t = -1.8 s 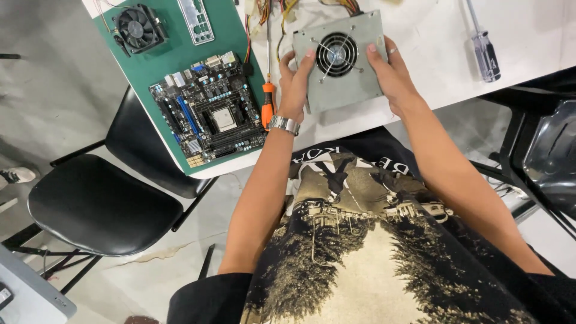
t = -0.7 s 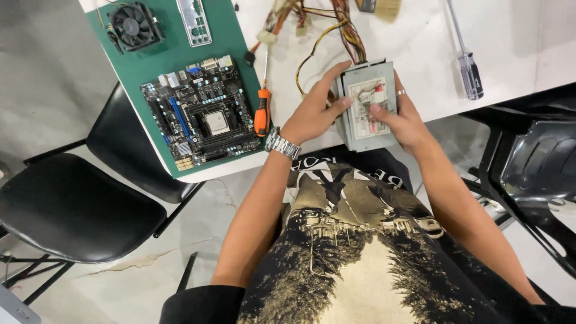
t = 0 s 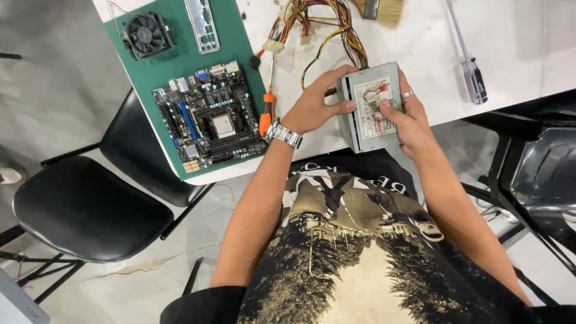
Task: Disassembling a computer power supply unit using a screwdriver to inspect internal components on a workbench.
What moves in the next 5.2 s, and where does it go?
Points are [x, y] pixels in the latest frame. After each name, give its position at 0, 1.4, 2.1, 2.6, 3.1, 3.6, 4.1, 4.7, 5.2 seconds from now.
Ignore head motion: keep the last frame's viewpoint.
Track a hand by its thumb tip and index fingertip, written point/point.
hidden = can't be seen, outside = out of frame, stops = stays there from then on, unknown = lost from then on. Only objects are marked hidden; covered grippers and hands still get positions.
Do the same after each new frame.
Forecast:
power supply unit with coloured cables: [364, 108] [337, 123] [346, 130] [344, 128] [388, 119] [395, 117] stops
grey metal power supply cover with fan: [371, 108] [336, 120] [344, 130] [347, 129] [394, 120] stops
left hand: [361, 103]/[355, 66] [307, 107]/[313, 111] [300, 105]/[326, 120] [304, 99]/[308, 113] [400, 96]/[402, 73] [387, 96]/[381, 81] [395, 96]/[396, 76] [390, 93]/[384, 81] [392, 129]/[392, 75]
right hand: [376, 100]/[392, 67] [378, 115]/[376, 106] [346, 149]/[401, 94] [341, 160]/[389, 100] [385, 153]/[406, 88] [411, 118]/[404, 95] [414, 126]/[401, 103] [404, 135]/[399, 102] [394, 160]/[414, 108]

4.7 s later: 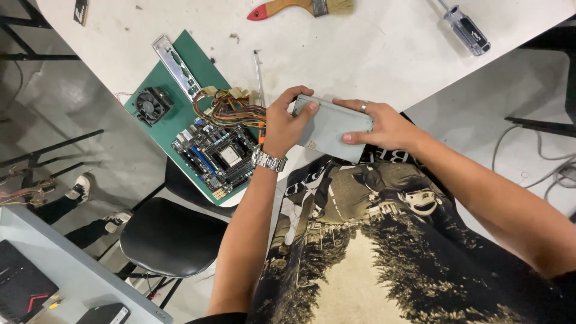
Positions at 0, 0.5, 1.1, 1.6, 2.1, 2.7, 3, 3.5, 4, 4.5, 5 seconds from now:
power supply unit with coloured cables: [329, 128] [329, 125] [326, 126] [313, 110] [297, 117] [303, 124] [300, 122] [294, 121] [292, 119] [299, 112] [303, 110]
grey metal power supply cover with fan: [330, 130] [331, 127] [327, 127] [313, 108] [305, 128] [316, 143] [313, 140] [306, 136] [303, 132] [301, 113] [306, 113]
left hand: [315, 103]/[309, 91] [323, 140]/[310, 86] [290, 139]/[306, 95] [300, 132]/[291, 68] [265, 145]/[263, 120] [297, 152]/[265, 130] [291, 140]/[262, 127] [281, 134]/[261, 123] [277, 129]/[264, 126] [261, 108]/[259, 110] [263, 110]/[269, 109]
right hand: [342, 139]/[337, 103] [345, 163]/[355, 103] [348, 156]/[354, 103] [308, 136]/[318, 72] [315, 123]/[318, 85] [318, 129]/[312, 76] [316, 129]/[306, 78] [301, 114]/[295, 74] [298, 106]/[292, 75] [297, 77]/[313, 56] [294, 72]/[315, 60]

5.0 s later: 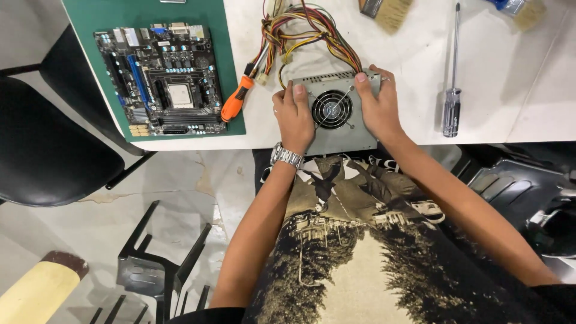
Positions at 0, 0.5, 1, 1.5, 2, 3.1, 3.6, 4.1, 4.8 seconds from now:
left hand: [298, 86]/[292, 82] [299, 81]/[291, 78] [360, 58]/[345, 72] [360, 71]/[337, 84] [364, 70]/[358, 73] [367, 90]/[359, 79] [363, 87]/[349, 74] [319, 77]/[313, 85] [321, 68]/[316, 83]
right hand: [359, 73]/[370, 69] [358, 68]/[367, 61] [357, 90]/[372, 63] [358, 100]/[368, 76] [353, 112]/[365, 79] [366, 89]/[373, 79] [363, 85]/[372, 75] [376, 84]/[366, 63] [357, 56]/[357, 68]

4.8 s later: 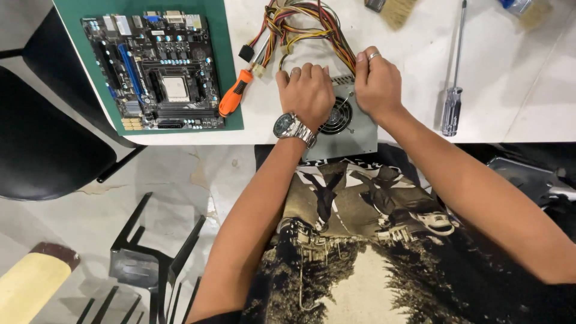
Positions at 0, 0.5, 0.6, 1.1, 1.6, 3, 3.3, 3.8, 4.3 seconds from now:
power supply unit with coloured cables: [339, 115] [344, 120] [343, 122] [341, 117] [340, 111] [364, 157] [364, 155] [356, 146] [359, 140]
grey metal power supply cover with fan: [339, 120] [343, 122] [342, 122] [340, 121] [340, 118] [366, 152] [365, 151] [357, 142] [365, 137]
left hand: [325, 67]/[319, 82] [354, 79]/[328, 81] [353, 80]/[328, 85] [353, 76]/[332, 90] [360, 97]/[335, 84] [342, 163]/[343, 125] [340, 162]/[338, 129] [345, 204]/[327, 107] [345, 164]/[353, 101]
right hand: [362, 55]/[362, 68] [366, 46]/[376, 74] [374, 46]/[355, 70] [380, 40]/[359, 64] [411, 62]/[380, 70] [349, 164]/[351, 129] [344, 168]/[345, 132] [344, 166]/[341, 116] [354, 168]/[359, 104]

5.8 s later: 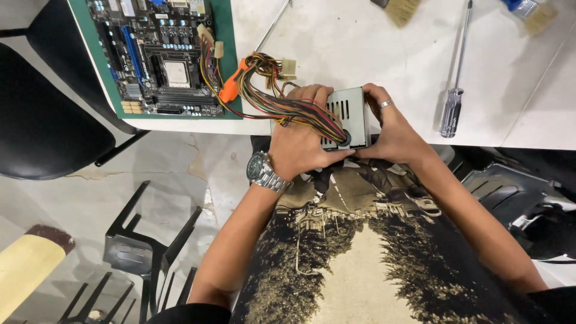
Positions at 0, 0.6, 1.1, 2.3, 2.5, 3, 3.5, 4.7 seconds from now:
power supply unit with coloured cables: [331, 119] [329, 127] [336, 113] [337, 94] [337, 94] [337, 94] [337, 94] [354, 95]
grey metal power supply cover with fan: [364, 124] [363, 132] [354, 115] [350, 105] [366, 136] [382, 164] [391, 152] [369, 148]
left hand: [354, 154]/[333, 89] [355, 164]/[334, 94] [343, 114]/[349, 75] [315, 113]/[292, 88] [328, 149]/[307, 106] [336, 183]/[345, 142] [336, 93]/[329, 67] [344, 67]/[352, 46]
right hand: [350, 153]/[358, 90] [350, 160]/[352, 96] [342, 147]/[369, 84] [360, 130]/[385, 99] [376, 152]/[407, 107] [406, 145]/[414, 104] [403, 171]/[424, 108] [381, 158]/[393, 106]

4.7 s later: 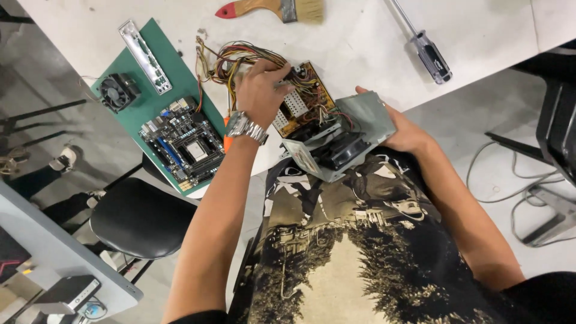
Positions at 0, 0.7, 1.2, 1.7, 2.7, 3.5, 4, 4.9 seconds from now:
power supply unit with coloured cables: [304, 103] [295, 107] [294, 106] [296, 108] [289, 112] [273, 117] [273, 117] hidden
grey metal power supply cover with fan: [344, 140] [337, 140] [337, 140] [337, 140] [337, 140] [340, 149] [312, 121] [291, 108]
left hand: [291, 86]/[290, 67] [288, 84]/[283, 73] [293, 81]/[290, 74] [295, 82]/[290, 89] [281, 94]/[274, 74] [308, 180]/[281, 141] [278, 161]/[249, 123] [253, 131]/[266, 130]
right hand: [364, 143]/[356, 90] [302, 72]/[296, 58] [296, 75]/[285, 63] [308, 92]/[291, 66] [303, 81]/[290, 57] [388, 141]/[354, 93] [349, 126]/[325, 77] [317, 82]/[329, 86]

